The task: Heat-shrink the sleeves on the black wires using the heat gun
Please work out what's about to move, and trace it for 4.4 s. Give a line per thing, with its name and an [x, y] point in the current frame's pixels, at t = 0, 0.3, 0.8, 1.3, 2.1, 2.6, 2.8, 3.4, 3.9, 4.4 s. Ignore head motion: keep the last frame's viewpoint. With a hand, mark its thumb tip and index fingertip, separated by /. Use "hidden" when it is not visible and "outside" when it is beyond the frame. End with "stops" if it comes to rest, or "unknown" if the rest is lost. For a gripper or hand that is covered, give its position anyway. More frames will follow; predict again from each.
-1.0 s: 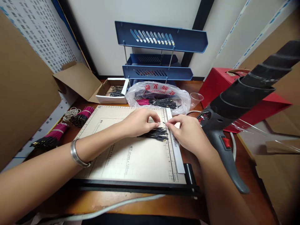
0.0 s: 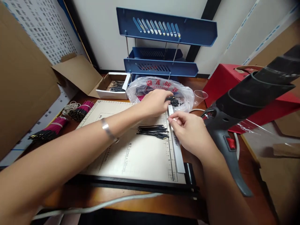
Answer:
bunch of short black wires: [153, 131] [159, 133] [159, 133] [156, 135] [156, 135] [160, 138] [160, 140] [162, 142] [164, 143] [162, 143]
single black wire: hidden hidden hidden [159, 126] [171, 96] hidden hidden hidden hidden hidden
left hand: [168, 102]/[173, 96] [152, 133]/[155, 126] [153, 129]/[155, 129] [149, 125]/[149, 129] [168, 101]/[168, 99] [172, 157]/[161, 132] [175, 160]/[163, 134] [173, 159]/[162, 134] [171, 153]/[164, 132] [180, 160]/[167, 135]
right hand: [171, 121]/[168, 123] [168, 132]/[164, 134] [167, 128]/[166, 131] [168, 120]/[167, 120] [167, 126]/[164, 128] [166, 130]/[163, 132] [167, 132]/[165, 135] [172, 131]/[170, 132] [171, 133]/[170, 135] [170, 133]/[168, 131]

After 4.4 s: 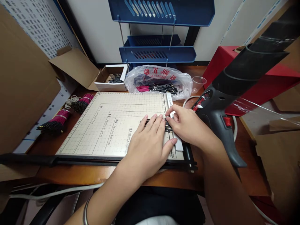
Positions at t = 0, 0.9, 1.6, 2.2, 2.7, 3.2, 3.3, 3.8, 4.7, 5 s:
left hand: [178, 141]/[166, 121] [179, 147]/[160, 121] [178, 146]/[160, 119] [175, 149]/[156, 121] [171, 153]/[159, 126] [174, 152]/[163, 127] [177, 152]/[165, 127] [173, 149]/[162, 126] [172, 147]/[164, 126] [174, 151]/[169, 129]
right hand: [169, 118]/[167, 117] [169, 118]/[166, 119] [169, 118]/[167, 119] [172, 123]/[170, 125] [173, 126]/[170, 128] stops

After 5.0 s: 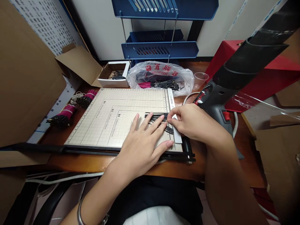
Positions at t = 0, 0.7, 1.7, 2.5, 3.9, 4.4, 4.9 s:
left hand: [172, 143]/[168, 123] [164, 129]/[165, 121] [160, 119]/[160, 121] [166, 122]/[169, 121] [181, 139]/[169, 120] [185, 146]/[168, 121] [178, 136]/[164, 113]
right hand: [172, 120]/[169, 123] [172, 120]/[169, 124] [169, 120]/[165, 125] [172, 107]/[177, 118] [172, 110]/[169, 114] [173, 111]/[170, 112] [172, 108]/[170, 110]

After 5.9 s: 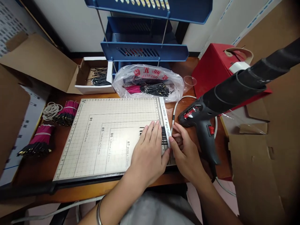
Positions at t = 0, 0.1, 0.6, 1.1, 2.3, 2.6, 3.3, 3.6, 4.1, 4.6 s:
left hand: [170, 148]/[162, 126] [169, 147]/[162, 126] [165, 146]/[162, 126] [162, 149]/[157, 128] [162, 150]/[158, 131] [161, 150]/[158, 130] [162, 162]/[161, 141] [160, 167]/[157, 145] [160, 155]/[156, 134] [158, 122]/[158, 123]
right hand: [171, 137]/[174, 124] [169, 137]/[172, 123] [169, 138]/[162, 125] [165, 132]/[165, 121] [165, 129]/[165, 121] [168, 136]/[168, 121] [167, 141]/[167, 124] [165, 138]/[167, 123] [165, 135]/[166, 123] [166, 135]/[166, 123]

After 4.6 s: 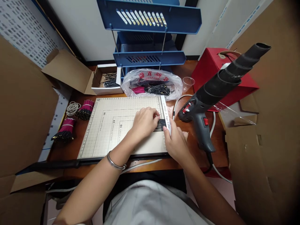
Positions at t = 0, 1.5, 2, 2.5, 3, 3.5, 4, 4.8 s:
left hand: [159, 116]/[159, 117] [161, 120]/[161, 122] [161, 119]/[161, 121] [160, 136]/[156, 118] stops
right hand: [166, 127]/[166, 118] [166, 127]/[167, 119] [166, 127]/[167, 118] [167, 122]/[164, 117] [165, 121]/[162, 121] [165, 122]/[162, 122] [165, 125]/[162, 123] [166, 132]/[162, 122]

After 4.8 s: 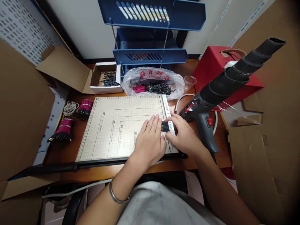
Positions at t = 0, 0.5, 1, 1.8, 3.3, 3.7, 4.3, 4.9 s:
bunch of short black wires: [163, 126] [163, 126] [163, 126] [163, 127] hidden hidden [150, 127] [151, 128]
left hand: [164, 136]/[161, 120] [164, 136]/[161, 120] [164, 136]/[161, 120] [164, 136]/[161, 120] [166, 140]/[164, 120] [167, 140]/[165, 120] [146, 134]/[148, 120] [148, 126]/[150, 125]
right hand: [169, 133]/[164, 122] [167, 127]/[167, 112] [167, 125]/[167, 112] [166, 120]/[167, 110] [149, 138]/[157, 116] [145, 140]/[156, 117] [147, 141]/[154, 122] [147, 141]/[154, 122]

